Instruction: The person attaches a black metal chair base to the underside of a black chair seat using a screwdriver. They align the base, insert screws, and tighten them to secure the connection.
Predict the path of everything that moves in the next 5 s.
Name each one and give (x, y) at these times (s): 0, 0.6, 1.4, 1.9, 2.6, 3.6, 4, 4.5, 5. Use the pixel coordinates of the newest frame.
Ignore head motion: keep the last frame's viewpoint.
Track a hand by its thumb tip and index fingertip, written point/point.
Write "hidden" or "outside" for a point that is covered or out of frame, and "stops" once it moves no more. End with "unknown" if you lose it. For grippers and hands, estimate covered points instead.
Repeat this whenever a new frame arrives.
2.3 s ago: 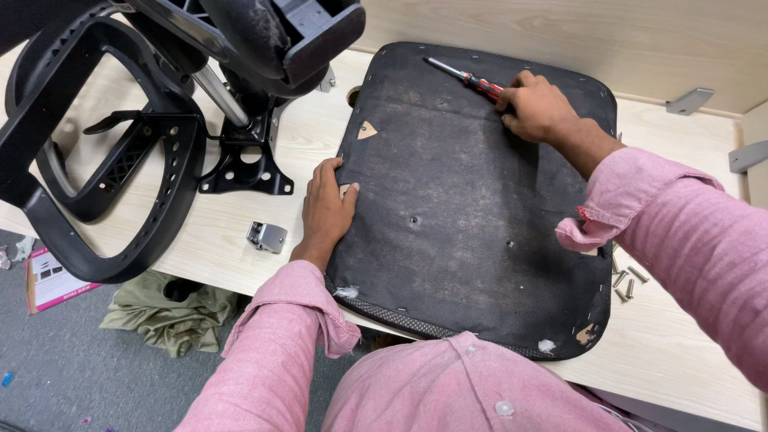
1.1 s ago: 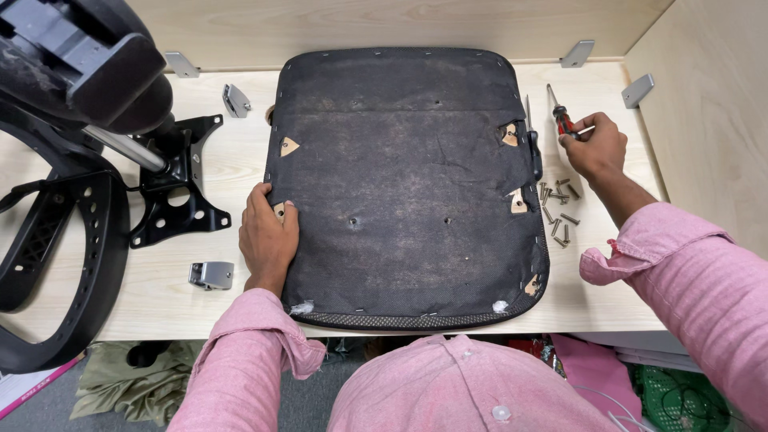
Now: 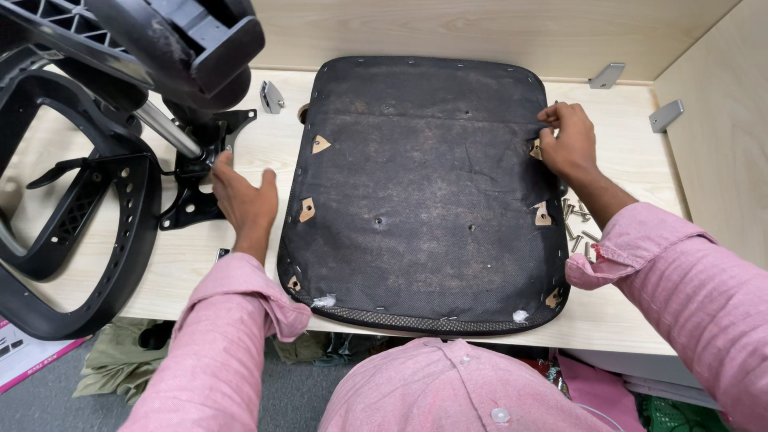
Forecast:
black chair base with column and mounting plate: (150, 115) (148, 116) (146, 122) (149, 118) (124, 51) (334, 22) (408, 46) (416, 52) (423, 72)
left hand: (272, 174)/(227, 154) (189, 146)/(147, 129) (174, 109)/(155, 109) (173, 104)/(129, 105) (186, 40)/(161, 35) (369, 28)/(339, 28) (434, 45)/(393, 43) (449, 46)/(430, 52) (435, 111)/(416, 87)
right hand: (547, 132)/(544, 120) (475, 168)/(469, 155) (452, 197)/(455, 172) (406, 187)/(396, 171) outside outside outside outside (476, 167)/(479, 154)

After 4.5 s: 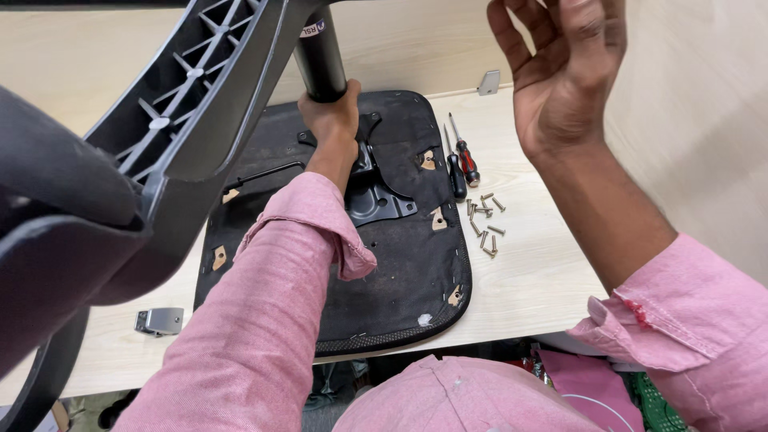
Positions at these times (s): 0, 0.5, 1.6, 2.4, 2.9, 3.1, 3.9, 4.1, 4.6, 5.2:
black chair base with column and mounting plate: (328, 94) (338, 110) (346, 121) (347, 121) (344, 122) (343, 123) (346, 126) (346, 126) (344, 126) (344, 136)
left hand: (355, 84)/(341, 91) (356, 142)/(336, 124) (342, 212)/(324, 203) (335, 222)/(331, 214) (330, 223)/(329, 218) (329, 225)/(329, 219) (330, 223)/(330, 217) (330, 223)/(330, 217) (329, 224)/(327, 218) (325, 237)/(321, 223)
right hand: (575, 1)/outside (406, 184)/(408, 172) (398, 210)/(391, 192) (398, 210)/(391, 195) (397, 214)/(393, 202) (395, 217)/(391, 207) (395, 219)/(390, 207) (395, 219)/(388, 207) (394, 220)/(390, 208) (411, 215)/(400, 209)

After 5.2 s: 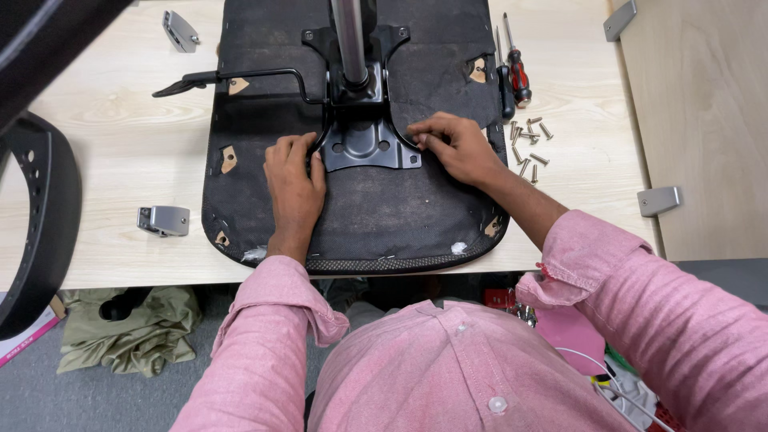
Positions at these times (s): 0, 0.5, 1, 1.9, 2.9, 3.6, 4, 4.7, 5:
black chair base with column and mounting plate: (348, 22) (354, 42) (351, 40) (354, 43) (355, 41) (355, 38) (353, 6) stops
left hand: (317, 154)/(314, 137) (304, 160)/(303, 150) (308, 170)/(302, 153) (332, 175)/(305, 149) (333, 175)/(305, 150) (337, 175)/(308, 151) (334, 155)/(306, 132) (323, 135)/(312, 114) (319, 137)/(308, 114)
right hand: (421, 137)/(408, 129) (420, 152)/(412, 143) (417, 149)/(417, 146) (415, 153)/(413, 146) (416, 154)/(415, 150) (418, 154)/(415, 149) (422, 148)/(415, 138) (524, 135)/(531, 127) (518, 137)/(526, 130)

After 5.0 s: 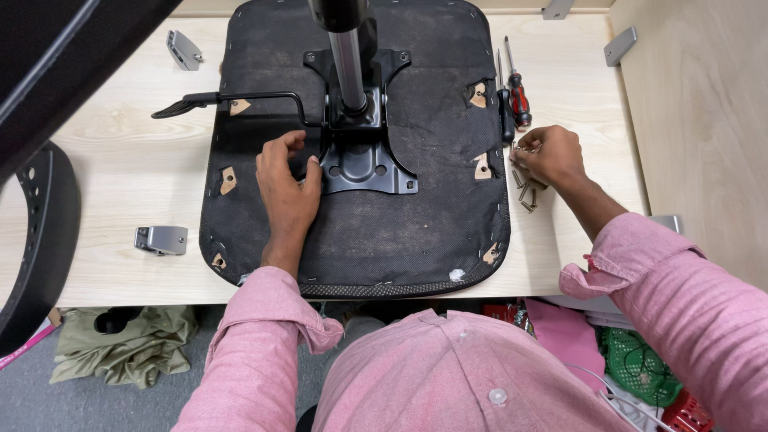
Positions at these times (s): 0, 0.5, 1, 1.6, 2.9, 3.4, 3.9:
silver screw: hidden (526, 147) (526, 152) (509, 128) (411, 183) stops
left hand: (314, 159)/(303, 137) (312, 168)/(300, 143) (314, 172)/(301, 147) (324, 172)/(309, 151) (401, 190)/(397, 171) (421, 193)/(410, 171) (422, 191)/(409, 183)
right hand: (514, 156)/(522, 149) (525, 152)/(525, 147) (534, 154)/(527, 149) (508, 141)/(503, 126) (419, 189)/(412, 174) (492, 131)/(497, 115) (521, 116)/(537, 106)

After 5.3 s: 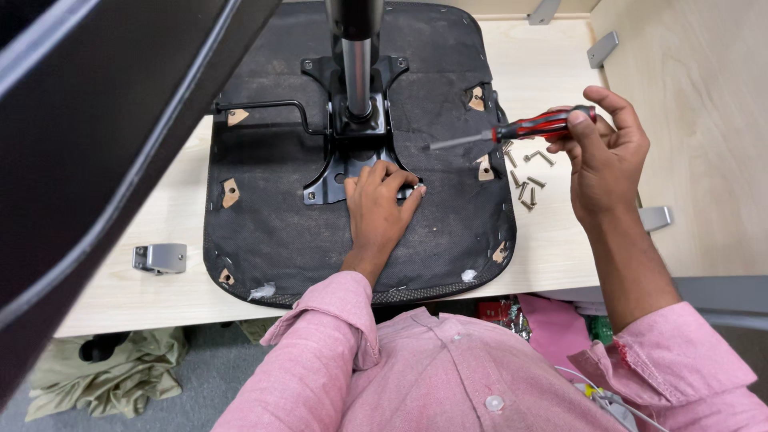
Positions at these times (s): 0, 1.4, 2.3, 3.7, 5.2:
red and black screwdriver: (528, 127) (472, 153) (451, 132) (448, 152) (444, 148)
right hand: (578, 116)/(586, 97) (487, 141)/(497, 106) (454, 118)/(443, 72) (454, 140)/(441, 114) (468, 142)/(450, 127)

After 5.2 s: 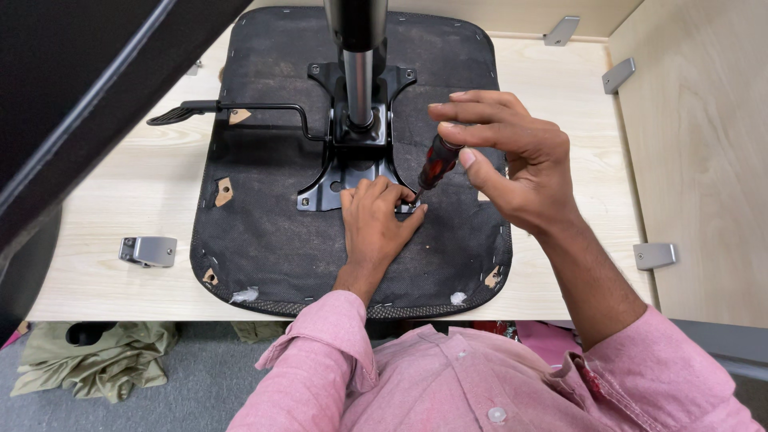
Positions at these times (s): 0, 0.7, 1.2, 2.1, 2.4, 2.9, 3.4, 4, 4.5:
red and black screwdriver: (437, 162) (433, 164) (422, 172) (422, 174) (421, 173) (431, 161) stops
right hand: (465, 157)/(446, 140) (457, 160)/(447, 141) (443, 168)/(429, 149) (430, 165)/(424, 149) (408, 159)/(420, 144) (440, 147)/(437, 125) (445, 151)/(448, 128) (439, 147)/(438, 122) (429, 145)/(429, 122)

